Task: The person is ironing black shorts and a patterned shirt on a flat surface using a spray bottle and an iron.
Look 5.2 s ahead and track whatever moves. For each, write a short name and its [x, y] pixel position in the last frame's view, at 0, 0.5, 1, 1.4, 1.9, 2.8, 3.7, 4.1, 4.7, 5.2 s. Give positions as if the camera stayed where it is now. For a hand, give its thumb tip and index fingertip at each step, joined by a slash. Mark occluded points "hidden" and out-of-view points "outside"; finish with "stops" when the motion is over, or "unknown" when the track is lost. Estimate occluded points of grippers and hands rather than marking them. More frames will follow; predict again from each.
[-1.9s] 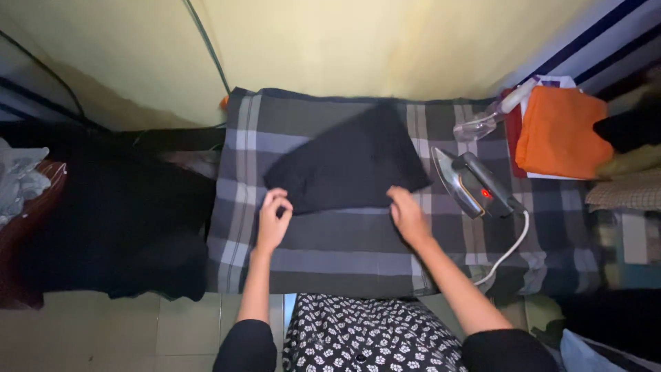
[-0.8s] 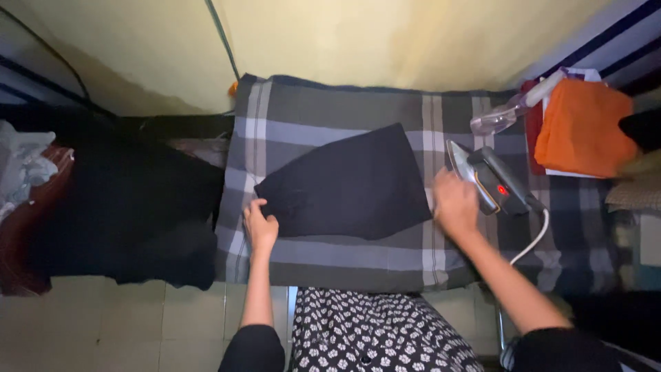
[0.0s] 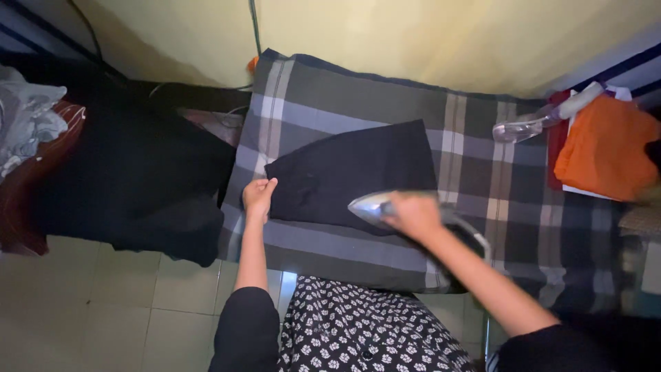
black shorts: [351, 174] [351, 174] [351, 174] [351, 174] [351, 174] [351, 174] [351, 174] [366, 179] [373, 180] [411, 117]
grey electric iron: [398, 211] [417, 160] [327, 164] [297, 167] [391, 164] [315, 208] [451, 188] [503, 179] stops
left hand: [277, 178]/[271, 181] [269, 184]/[269, 181] [274, 184]/[268, 186] [269, 184]/[264, 188] [272, 193]/[265, 188] [275, 189]/[266, 184] [272, 186]/[263, 182] [339, 158]/[335, 136] [373, 149]/[365, 138] [364, 64]/[360, 52]
right hand: [384, 219]/[395, 202] [408, 152]/[430, 136] [329, 172]/[340, 154] [301, 173]/[311, 153] [393, 157]/[411, 143] [311, 217]/[319, 201] [443, 167]/[470, 167] [426, 195]/[459, 181] [382, 224]/[387, 231] [481, 125]/[485, 130]

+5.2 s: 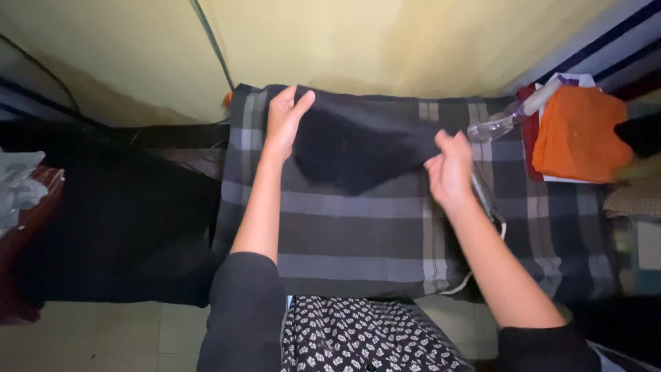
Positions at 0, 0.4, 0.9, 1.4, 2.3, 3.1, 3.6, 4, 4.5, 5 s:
black shorts: [359, 143] [360, 152] [348, 188] [353, 186] [350, 190] [350, 190] [350, 190] [350, 190] [350, 190] [355, 200]
grey electric iron: [481, 196] [481, 196] [481, 196] [481, 196] [481, 196] [330, 218] [344, 208] [416, 206] [474, 211] [474, 211]
left hand: [315, 95]/[311, 84] [312, 172]/[301, 182] [311, 196]/[304, 185] [333, 193]/[324, 171] [291, 203]/[272, 185] [297, 205]/[277, 186] [310, 209]/[292, 189] [338, 208]/[325, 186] [328, 212]/[297, 190] [329, 208]/[310, 189]
right hand: [441, 132]/[447, 136] [413, 168]/[416, 161] [395, 194]/[398, 182] [373, 194]/[381, 171] [444, 168]/[465, 143] [325, 224]/[323, 212] [333, 207]/[337, 190] [407, 199]/[424, 185] [417, 202]/[430, 177] [395, 206]/[403, 195]

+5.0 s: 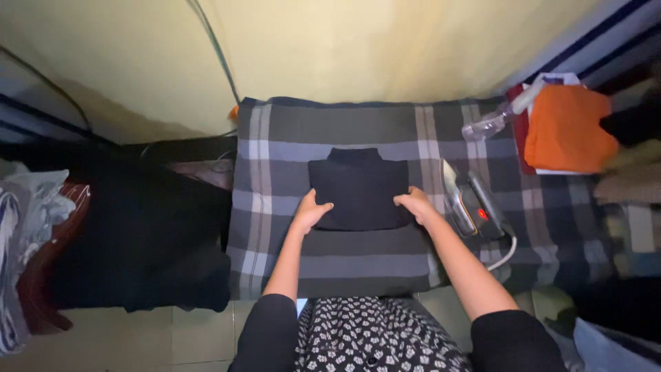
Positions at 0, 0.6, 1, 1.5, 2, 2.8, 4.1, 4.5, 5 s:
black shorts: [358, 192] [472, 194] [606, 243] [643, 273] outside stops
beige checked shirt: [630, 188] [630, 188] [630, 188] [630, 188] [630, 188] outside outside outside outside
left hand: [332, 203]/[314, 186] [415, 190]/[407, 160] [537, 227]/[545, 204] [567, 264]/[578, 229] outside unknown
right hand: [396, 201]/[403, 190] [497, 229]/[503, 199] [609, 281]/[633, 255] outside unknown

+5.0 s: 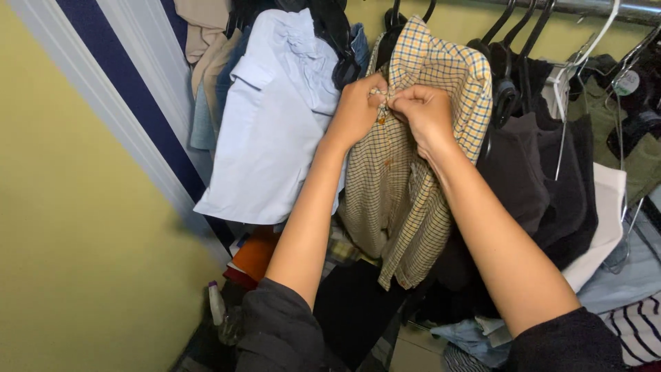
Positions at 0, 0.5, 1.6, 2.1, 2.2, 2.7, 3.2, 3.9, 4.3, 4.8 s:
beige checked shirt: [413, 165] [415, 160] [380, 76] [378, 185] [378, 209] [372, 223] [307, 220] outside outside outside
left hand: [377, 95]/[381, 89] [390, 98]/[394, 99] [383, 119]/[390, 105] [364, 156]/[373, 146] [351, 153]/[360, 142] [347, 160]/[344, 113] [216, 206]/[206, 200] outside outside outside
right hand: [394, 101]/[392, 102] [406, 97]/[409, 97] [392, 75]/[409, 56] [423, 132]/[414, 114] [399, 139]/[406, 126] [363, 160]/[358, 151] [305, 110]/[322, 123] [195, 352]/[185, 353] outside outside

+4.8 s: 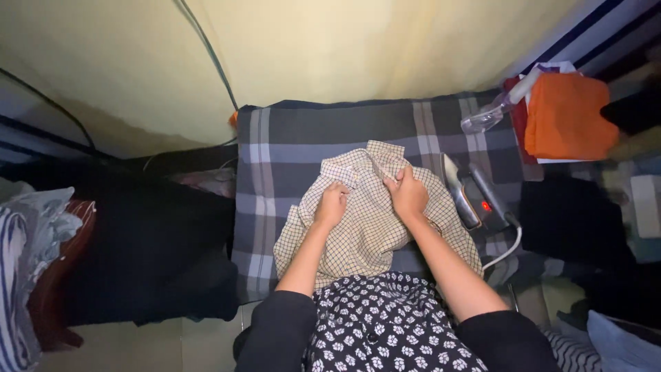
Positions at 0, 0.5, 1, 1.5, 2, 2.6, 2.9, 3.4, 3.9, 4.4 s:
beige checked shirt: [370, 217] [371, 217] [374, 225] [369, 220] [367, 221] [349, 216] [346, 222] [342, 222] [338, 220] [345, 220]
left hand: [343, 194]/[348, 191] [363, 199]/[361, 186] [367, 210]/[366, 203] [362, 218]/[363, 216] [360, 196]/[363, 193] [361, 191]/[361, 190] [353, 187]/[353, 187] [346, 187]/[343, 186] [346, 179]/[343, 176] [350, 178]/[343, 176]
right hand: [385, 179]/[400, 178] [383, 207]/[391, 181] [377, 204]/[384, 203] [366, 214]/[372, 214] [369, 196]/[370, 193] [364, 193]/[362, 191] [357, 191]/[358, 189] [353, 182]/[350, 187] [349, 182]/[352, 178] [354, 174]/[355, 180]

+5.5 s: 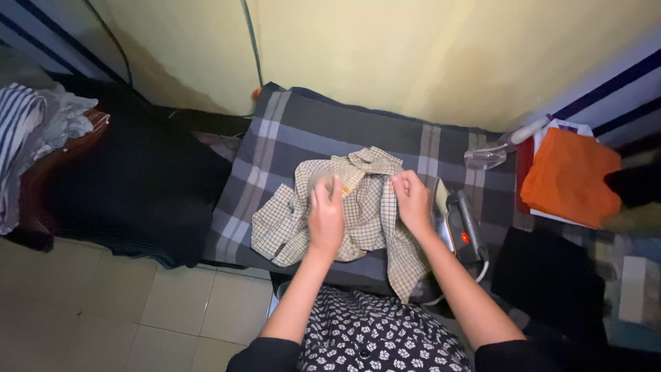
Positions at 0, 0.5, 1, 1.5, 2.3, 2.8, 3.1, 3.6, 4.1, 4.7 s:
beige checked shirt: [351, 215] [350, 210] [351, 213] [353, 215] [352, 212] [357, 216] [358, 218] [355, 171] [358, 166] [366, 189]
left hand: [338, 197]/[336, 178] [353, 222]/[352, 218] [368, 212]/[365, 210] [369, 211]/[369, 210] [371, 217]/[369, 216] [335, 174]/[322, 155] [328, 182]/[324, 181] [334, 163]/[330, 152] [347, 208]/[357, 196] [366, 225]/[364, 224]
right hand: [394, 178]/[397, 182] [373, 223]/[377, 216] [377, 210]/[382, 207] [375, 210]/[374, 207] [374, 217]/[374, 218] [388, 167]/[398, 151] [400, 177]/[406, 167] [391, 149]/[391, 137] [383, 203]/[376, 187] [379, 217]/[381, 214]

